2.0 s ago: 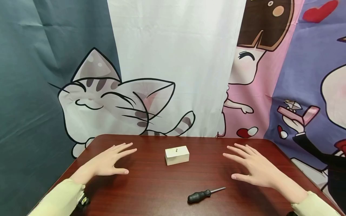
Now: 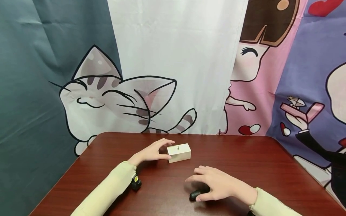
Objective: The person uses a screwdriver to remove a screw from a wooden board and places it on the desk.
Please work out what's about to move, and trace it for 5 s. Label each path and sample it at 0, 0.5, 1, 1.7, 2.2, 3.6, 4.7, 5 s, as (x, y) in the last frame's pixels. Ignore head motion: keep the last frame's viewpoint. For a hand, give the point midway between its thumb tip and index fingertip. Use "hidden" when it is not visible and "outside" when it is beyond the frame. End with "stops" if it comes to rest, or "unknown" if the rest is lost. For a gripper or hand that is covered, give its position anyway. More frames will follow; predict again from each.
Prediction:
black-handled screwdriver: (201, 193) (202, 192) (203, 190) (202, 184) (206, 180) (206, 155) (199, 151) (199, 151)
wooden block with a screw: (179, 153) (179, 153) (179, 153) (181, 159) (182, 162) (185, 174) (189, 177) (190, 177)
left hand: (172, 151) (172, 153) (172, 153) (174, 158) (175, 161) (178, 172) (182, 175) (182, 176)
right hand: (190, 192) (194, 200) (196, 197) (195, 188) (196, 181) (204, 147) (202, 142) (203, 141)

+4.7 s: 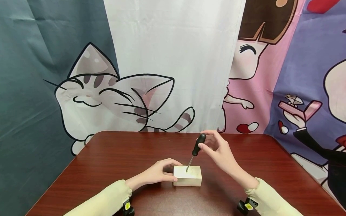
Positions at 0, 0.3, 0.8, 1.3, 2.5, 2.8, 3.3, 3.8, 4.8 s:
right hand: (200, 141) (201, 140) (198, 141) (197, 140) (195, 140) (192, 142) (193, 140) (192, 142) (193, 139)

